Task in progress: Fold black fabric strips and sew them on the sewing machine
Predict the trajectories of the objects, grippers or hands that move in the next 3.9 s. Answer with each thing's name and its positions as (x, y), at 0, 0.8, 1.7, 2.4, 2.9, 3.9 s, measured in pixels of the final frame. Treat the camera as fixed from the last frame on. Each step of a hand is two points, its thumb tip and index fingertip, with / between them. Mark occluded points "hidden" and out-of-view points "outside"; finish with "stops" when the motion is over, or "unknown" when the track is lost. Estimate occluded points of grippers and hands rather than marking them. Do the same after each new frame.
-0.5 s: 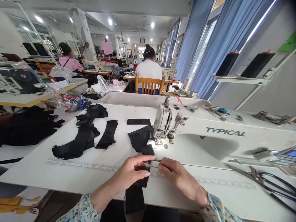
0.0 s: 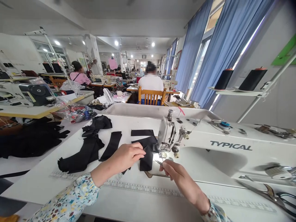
small thread snips: (160, 163) (153, 168) (162, 178) (276, 178) outside outside
black fabric strip: (126, 169) (128, 192) (141, 185) (176, 202) (207, 218) outside
black fabric strip: (147, 158) (145, 171) (147, 175) (154, 195) (162, 214) (190, 219)
left hand: (143, 154)/(147, 156) (140, 172)/(138, 178) (141, 178)/(141, 183) unknown
right hand: (163, 161)/(164, 173) (157, 165)/(156, 180) (161, 173)/(162, 190) (295, 183)/(266, 186) unknown

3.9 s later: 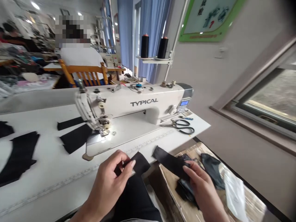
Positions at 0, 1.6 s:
black fabric strip: (172, 163) (161, 178)
black fabric strip: (136, 166) (160, 182)
left hand: (134, 161)/(128, 171) (159, 158)/(162, 163)
right hand: (182, 167)/(181, 166) (164, 179)/(161, 181)

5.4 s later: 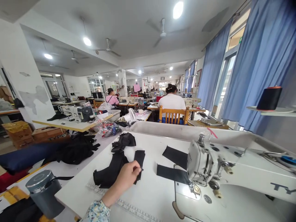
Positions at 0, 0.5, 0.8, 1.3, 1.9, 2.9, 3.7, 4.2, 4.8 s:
black fabric strip: (138, 168) (174, 221) outside (183, 210) outside (181, 213) (179, 204) stops
left hand: (138, 168)/(138, 173) (181, 216)/(181, 220) (180, 219)/(184, 202) (183, 196)/(185, 182) (174, 196)/(181, 192) (173, 189)/(170, 188) (174, 186)/(177, 181) (174, 185)/(177, 182) (174, 183)/(178, 182)

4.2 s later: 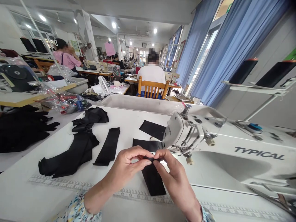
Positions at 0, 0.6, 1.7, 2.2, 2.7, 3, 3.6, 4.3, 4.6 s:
black fabric strip: (153, 178) (153, 180) (152, 179) (155, 185) (152, 221) outside outside outside outside
left hand: (150, 161)/(153, 158) (151, 160)/(154, 158) (147, 159)/(154, 160) (151, 170)/(151, 170) (149, 213)/(155, 211) (146, 217)/(157, 220) outside outside outside
right hand: (156, 159)/(154, 159) (159, 163)/(153, 161) (160, 162)/(154, 162) (158, 168)/(158, 175) (164, 209)/(162, 215) (167, 221)/outside outside outside outside

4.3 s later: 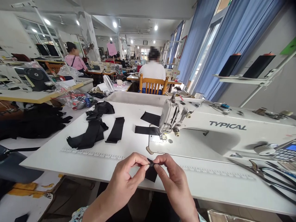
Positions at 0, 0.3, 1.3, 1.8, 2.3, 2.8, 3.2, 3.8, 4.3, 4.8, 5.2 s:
black fabric strip: (151, 172) (151, 171) (151, 168) (151, 168) (151, 168) (143, 155) (137, 139) (145, 159) (145, 157) (144, 157) (145, 154)
left hand: (145, 164)/(146, 168) (146, 166)/(150, 161) (145, 164)/(154, 162) (145, 164)/(151, 164) (148, 164)/(142, 166) (139, 142)/(134, 145) (134, 153)/(132, 157) (138, 175)/(140, 183) (139, 172)/(138, 179) (139, 172)/(138, 177) (140, 172)/(150, 181)
right hand: (157, 163)/(155, 164) (158, 164)/(155, 165) (158, 165)/(157, 164) (159, 165)/(157, 168) (155, 161)/(155, 167) (146, 139)/(147, 145) (147, 150)/(145, 153) (155, 177)/(154, 185) (155, 174)/(156, 179) (156, 175)/(156, 180) (158, 176)/(154, 175)

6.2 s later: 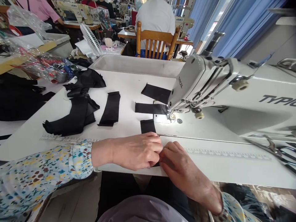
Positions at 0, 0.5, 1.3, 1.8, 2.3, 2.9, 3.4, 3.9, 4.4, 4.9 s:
black fabric strip: (148, 129) (147, 131) (144, 120) (142, 118) (141, 117) (141, 118) (140, 117) (141, 117) (141, 114) (141, 114)
left hand: (154, 160)/(148, 167) (158, 163)/(161, 170) (172, 129)/(172, 134) (172, 124)/(169, 127) (171, 121)/(168, 126) (170, 122)/(170, 125) (170, 122)/(171, 124) (172, 126)/(174, 129) (166, 124)/(174, 125) (162, 125)/(174, 124)
right hand: (166, 161)/(162, 166) (170, 156)/(165, 155) (180, 133)/(172, 132) (178, 126)/(170, 121) (177, 124)/(169, 118) (177, 125)/(169, 119) (177, 126)/(169, 120) (178, 127)/(171, 128) (180, 132)/(171, 127) (181, 132)/(171, 124)

